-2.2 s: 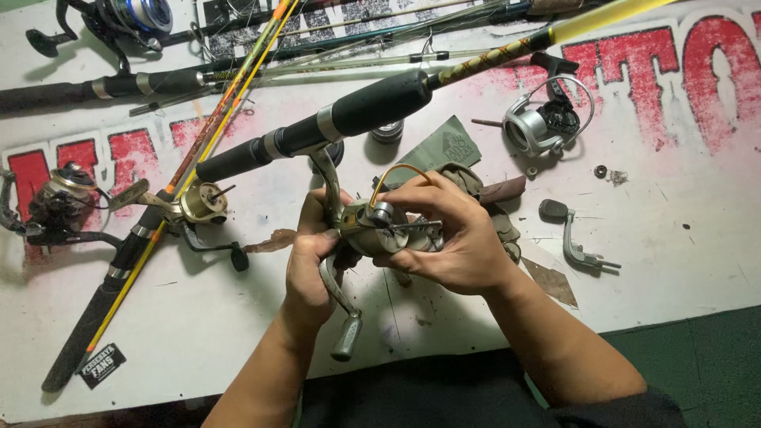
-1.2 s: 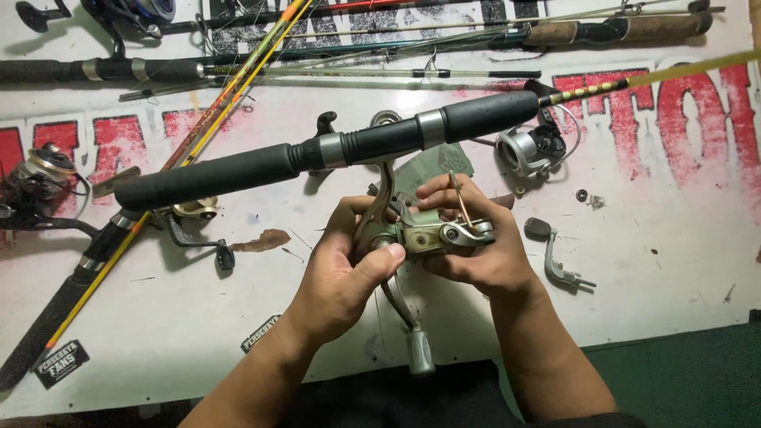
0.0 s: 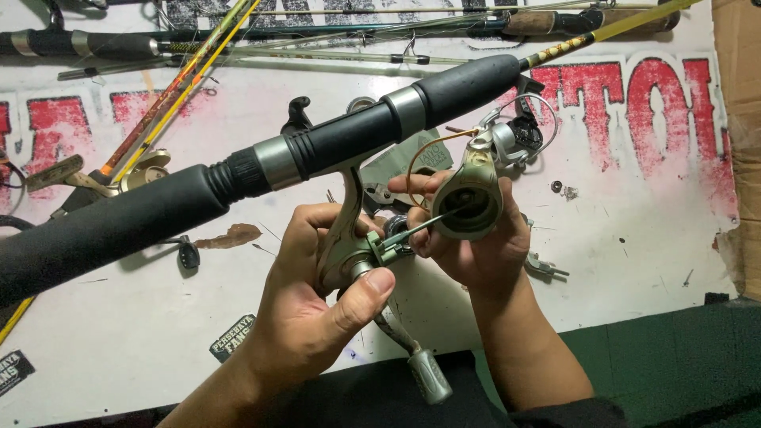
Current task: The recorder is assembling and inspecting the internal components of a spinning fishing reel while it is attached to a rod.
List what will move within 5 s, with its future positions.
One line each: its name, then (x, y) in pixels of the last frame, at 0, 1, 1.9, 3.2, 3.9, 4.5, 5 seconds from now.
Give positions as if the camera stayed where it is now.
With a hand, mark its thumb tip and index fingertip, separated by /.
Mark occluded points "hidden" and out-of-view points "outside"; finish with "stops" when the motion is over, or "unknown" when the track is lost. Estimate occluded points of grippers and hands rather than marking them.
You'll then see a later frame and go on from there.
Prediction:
black-handled yellow fishing rod with silver reel body: (345, 138) (282, 141) (299, 145) (326, 160) (344, 173) (341, 185) (327, 184)
silver reel rotor with bail wire: (467, 200) (453, 222) (456, 201) (408, 211) (392, 219) (383, 231) (377, 227)
left hand: (380, 287)/(373, 230) (334, 284)/(340, 231) (347, 287)/(344, 224) (369, 268)/(347, 222) (367, 270)/(354, 215) (364, 276)/(354, 224) (362, 256)/(352, 230)
right hand: (505, 181)/(431, 181) (501, 209)/(423, 194) (494, 196)/(427, 184) (435, 231)/(413, 206) (408, 246)/(386, 197) (405, 251)/(378, 222) (380, 251)/(367, 222)

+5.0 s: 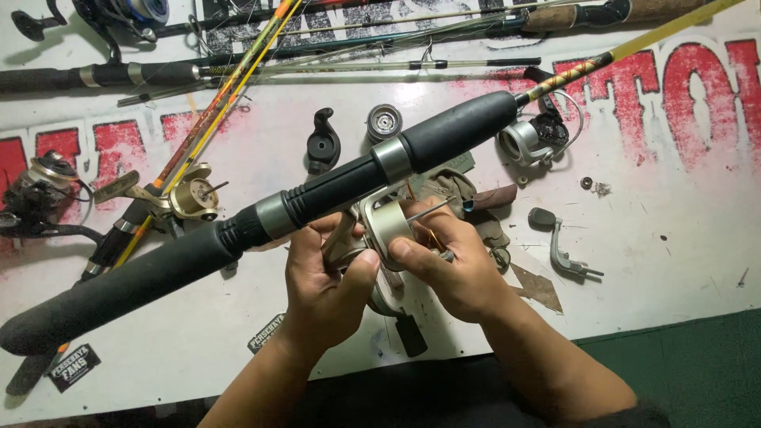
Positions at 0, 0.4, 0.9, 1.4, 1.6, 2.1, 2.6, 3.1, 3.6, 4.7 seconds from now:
black-handled yellow fishing rod with silver reel body: (337, 185) (361, 202) (364, 198) (386, 203) (389, 190) (382, 178) (368, 183) (371, 199) (375, 207) (356, 180)
silver reel rotor with bail wire: (388, 226) (398, 231) (398, 228) (406, 234) (412, 223) (404, 222) (401, 228) (402, 232) (404, 238) (392, 227)
left hand: (372, 255)/(362, 230) (378, 250)/(381, 217) (378, 251)/(374, 208) (383, 244)/(370, 231) (393, 245)/(402, 225) (374, 250)/(380, 226) (369, 254)/(374, 224) (365, 247)/(384, 226) (366, 252)/(381, 236) (361, 238)/(364, 229)
right hand: (390, 250)/(379, 221) (399, 247)/(400, 206) (409, 248)/(396, 204) (408, 234)/(393, 204) (425, 210)/(405, 191) (414, 229)/(413, 179) (400, 247)/(406, 204) (405, 236)/(410, 201) (416, 241)/(419, 205) (388, 236)/(395, 205)

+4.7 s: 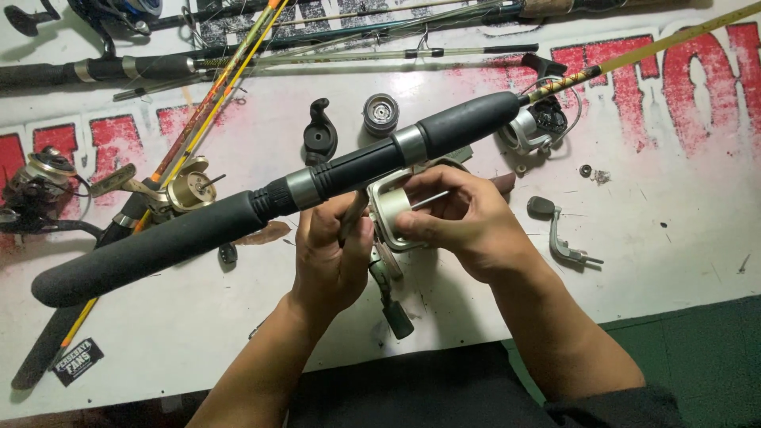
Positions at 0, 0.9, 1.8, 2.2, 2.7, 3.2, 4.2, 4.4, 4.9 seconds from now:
black-handled yellow fishing rod with silver reel body: (359, 165) (270, 162) (229, 165) (310, 163) (366, 153) (333, 137) (363, 143) (334, 135) (322, 109)
silver reel rotor with bail wire: (395, 213) (364, 233) (350, 245) (384, 240) (415, 229) (511, 207) (506, 221) (502, 229) (498, 222)
left hand: (365, 224)/(367, 215) (322, 229)/(328, 221) (304, 233)/(310, 220) (343, 237)/(342, 228) (379, 227)/(382, 216) (365, 230)/(366, 223) (375, 229)/(383, 228) (359, 231)/(368, 225) (343, 216)/(360, 201)
right hand: (391, 221)/(398, 191) (385, 253)/(378, 198) (369, 280)/(379, 219) (399, 271)/(382, 214) (430, 260)/(412, 205) (559, 227)/(492, 174) (550, 227)/(481, 189) (546, 247)/(475, 199) (549, 242)/(473, 183)

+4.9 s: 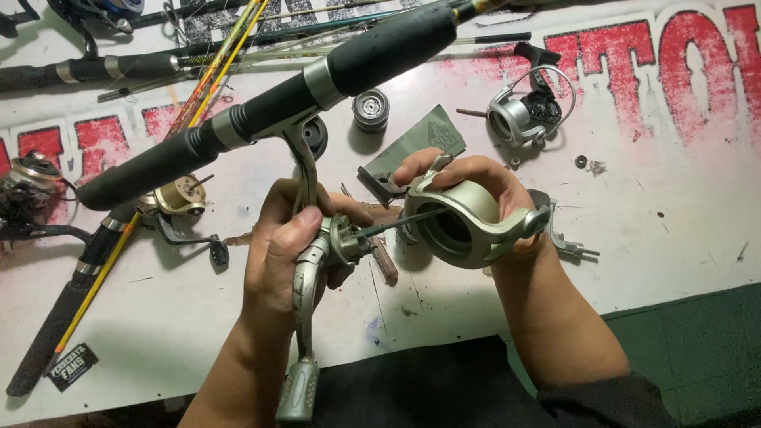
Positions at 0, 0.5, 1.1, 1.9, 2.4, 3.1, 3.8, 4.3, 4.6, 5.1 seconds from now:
black-handled yellow fishing rod with silver reel body: (279, 106) (281, 108) (308, 111) (303, 122) (309, 119) (312, 119) (312, 120) (314, 126) (318, 126) (301, 138)
silver reel rotor with bail wire: (464, 221) (463, 205) (484, 211) (487, 213) (499, 212) (482, 215) (427, 230) (404, 237) (397, 239) (381, 246)
left hand: (305, 217)/(325, 202) (318, 218)/(335, 205) (331, 232)/(354, 220) (336, 247)/(348, 230) (338, 245)/(354, 229) (338, 245)/(358, 220) (338, 244)/(353, 223) (341, 247)/(355, 225) (341, 244)/(353, 224) (325, 234)/(337, 234)
right hand: (516, 241)/(439, 181) (509, 242)/(465, 156) (502, 218)/(487, 161) (500, 209)/(483, 165) (503, 205)/(490, 164) (491, 220)/(478, 170) (452, 259)/(437, 195) (428, 262)/(413, 205) (420, 266)/(405, 205) (400, 277)/(391, 216)

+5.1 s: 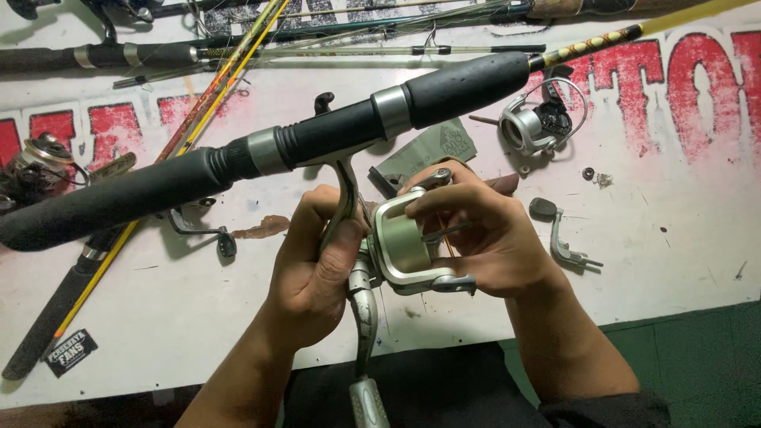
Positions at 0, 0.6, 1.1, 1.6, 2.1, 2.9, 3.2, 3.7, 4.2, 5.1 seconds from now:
black-handled yellow fishing rod with silver reel body: (333, 131) (337, 134) (348, 139) (353, 127) (331, 152) (338, 158) (331, 158) (305, 136) (307, 130) (299, 127)
silver reel rotor with bail wire: (404, 243) (402, 245) (388, 254) (379, 254) (390, 241) (385, 231) (383, 232) (375, 225) (375, 219) (372, 219)
left hand: (353, 229)/(364, 229) (351, 231)/(360, 231) (351, 231)/(356, 231) (330, 219)/(342, 180) (347, 221)/(368, 206) (343, 218)/(368, 198) (337, 222)/(355, 202) (322, 205)/(351, 180) (324, 201)/(353, 177) (321, 197)/(347, 178)
right hand: (420, 274)/(416, 213) (401, 256)/(403, 223) (394, 261)/(382, 235) (391, 268)/(375, 237) (398, 269)/(396, 234) (410, 219)/(406, 152) (460, 248)/(433, 188) (478, 220)/(469, 173) (487, 227)/(445, 180) (497, 231)/(442, 175)

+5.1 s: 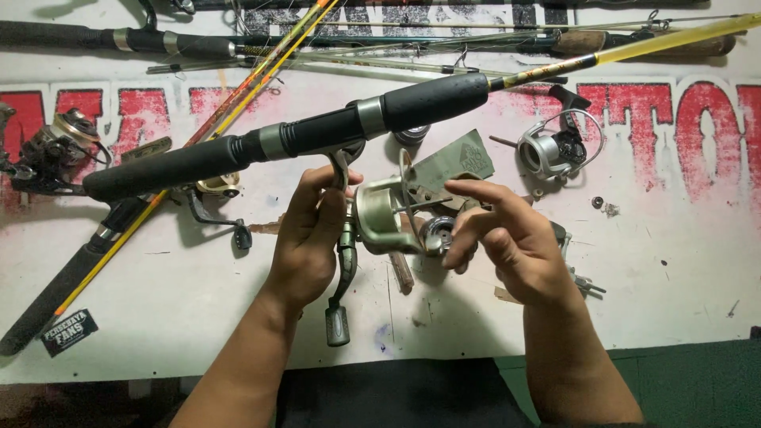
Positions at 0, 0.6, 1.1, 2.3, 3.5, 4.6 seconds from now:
black-handled yellow fishing rod with silver reel body: (325, 128) (315, 131) (320, 138) (316, 135) (325, 141) (322, 144)
silver reel rotor with bail wire: (382, 215) (380, 217) (382, 226) (381, 222) (384, 227) (393, 228)
left hand: (339, 192)/(362, 178) (327, 194)/(354, 180) (330, 199)/(356, 191) (332, 203)/(352, 181) (365, 246)/(362, 199) (371, 250)/(359, 206)
right hand: (493, 233)/(448, 182) (442, 210)/(426, 181) (440, 192)/(415, 173) (418, 281)/(419, 205) (457, 222)/(459, 171) (510, 204)/(464, 213)

